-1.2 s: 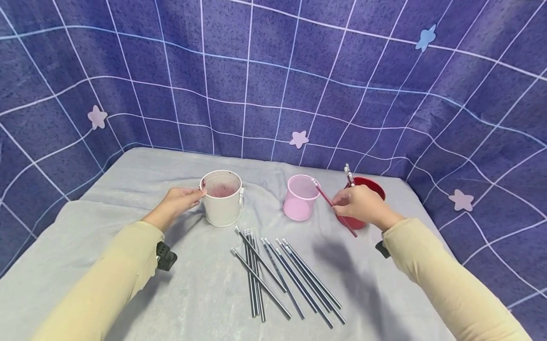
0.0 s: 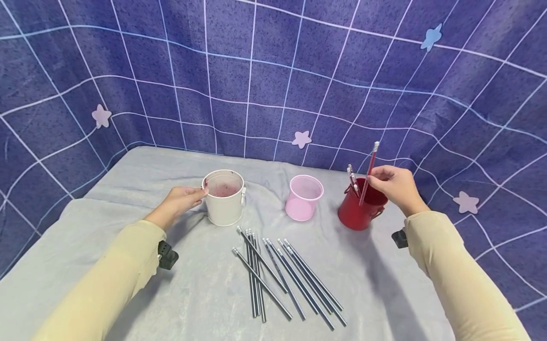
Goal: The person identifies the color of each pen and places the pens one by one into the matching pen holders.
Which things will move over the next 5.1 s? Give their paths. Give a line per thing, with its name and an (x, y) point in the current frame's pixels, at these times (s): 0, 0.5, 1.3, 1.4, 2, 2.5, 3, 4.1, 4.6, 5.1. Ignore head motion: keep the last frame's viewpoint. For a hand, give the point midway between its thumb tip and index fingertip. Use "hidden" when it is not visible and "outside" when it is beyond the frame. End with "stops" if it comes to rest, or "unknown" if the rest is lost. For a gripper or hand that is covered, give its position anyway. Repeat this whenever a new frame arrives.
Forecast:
red pencil: (368, 175) (396, 161) (371, 188) (366, 190) (361, 192) hidden hidden hidden hidden hidden
right hand: (364, 177) (388, 165) (366, 193) (362, 194) (362, 194) (367, 192) (366, 191) (322, 217) (313, 248) (311, 263)

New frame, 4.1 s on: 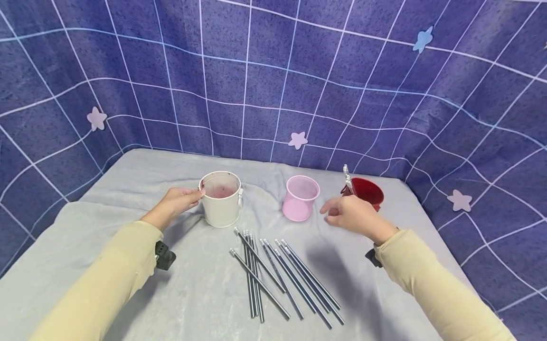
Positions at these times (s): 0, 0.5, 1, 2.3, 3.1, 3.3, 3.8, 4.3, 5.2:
dark pencil with white eraser: (311, 274) (311, 274) (311, 274) (309, 273) (313, 271) (316, 268) (317, 263) (312, 246) (313, 216)
right hand: (319, 216) (310, 247) (308, 262) (304, 270) (302, 269) (304, 264) (303, 258) (304, 245) (307, 216)

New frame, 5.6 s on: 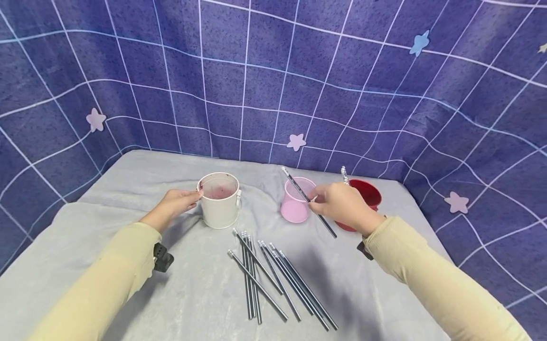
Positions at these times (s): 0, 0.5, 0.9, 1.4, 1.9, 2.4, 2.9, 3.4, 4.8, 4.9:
dark pencil with white eraser: (309, 202) (309, 183) (310, 172) (313, 167) (309, 181) (305, 189) (301, 187) stops
right hand: (307, 202) (306, 185) (305, 174) (308, 170) (303, 184) (300, 190) (297, 190) (298, 190) (292, 262) (292, 265)

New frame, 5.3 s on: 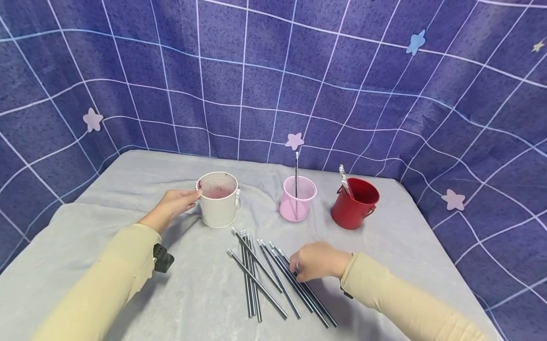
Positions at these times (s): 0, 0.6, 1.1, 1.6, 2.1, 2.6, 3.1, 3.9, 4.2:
dark pencil with white eraser: (308, 287) (307, 287) (307, 286) (309, 277) (309, 272) (312, 266) (314, 254) (315, 227) (314, 219)
right hand: (292, 276) (293, 279) (290, 277) (291, 269) (291, 263) (293, 257) (296, 244) (301, 217) (301, 209)

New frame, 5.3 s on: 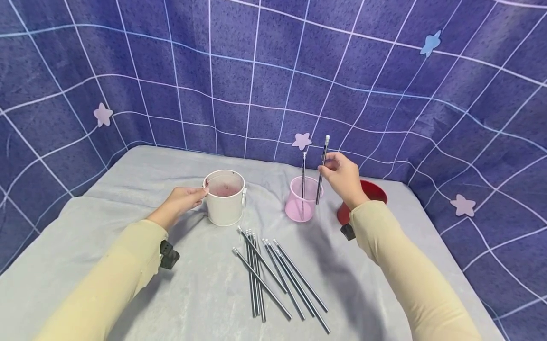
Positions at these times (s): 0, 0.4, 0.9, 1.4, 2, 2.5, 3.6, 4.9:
dark pencil with white eraser: (322, 170) (327, 165) (318, 180) (315, 190) (318, 191) (320, 191) (298, 193) (298, 193)
right hand: (316, 165) (322, 160) (312, 176) (310, 186) (313, 187) (315, 188) (291, 263) (289, 265)

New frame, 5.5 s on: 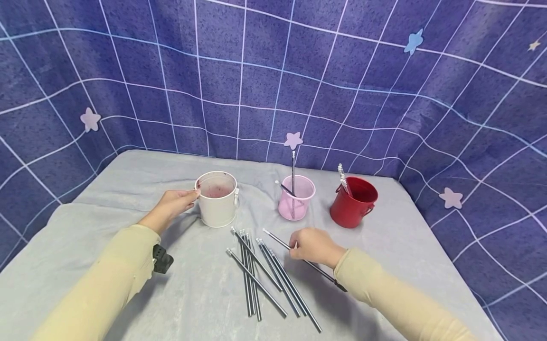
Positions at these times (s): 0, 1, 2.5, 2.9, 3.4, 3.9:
dark pencil with white eraser: (304, 260) (301, 226) (321, 162) (309, 183) (308, 188) (314, 188)
right hand: (286, 251) (290, 223) (314, 164) (306, 181) (303, 189) (309, 191)

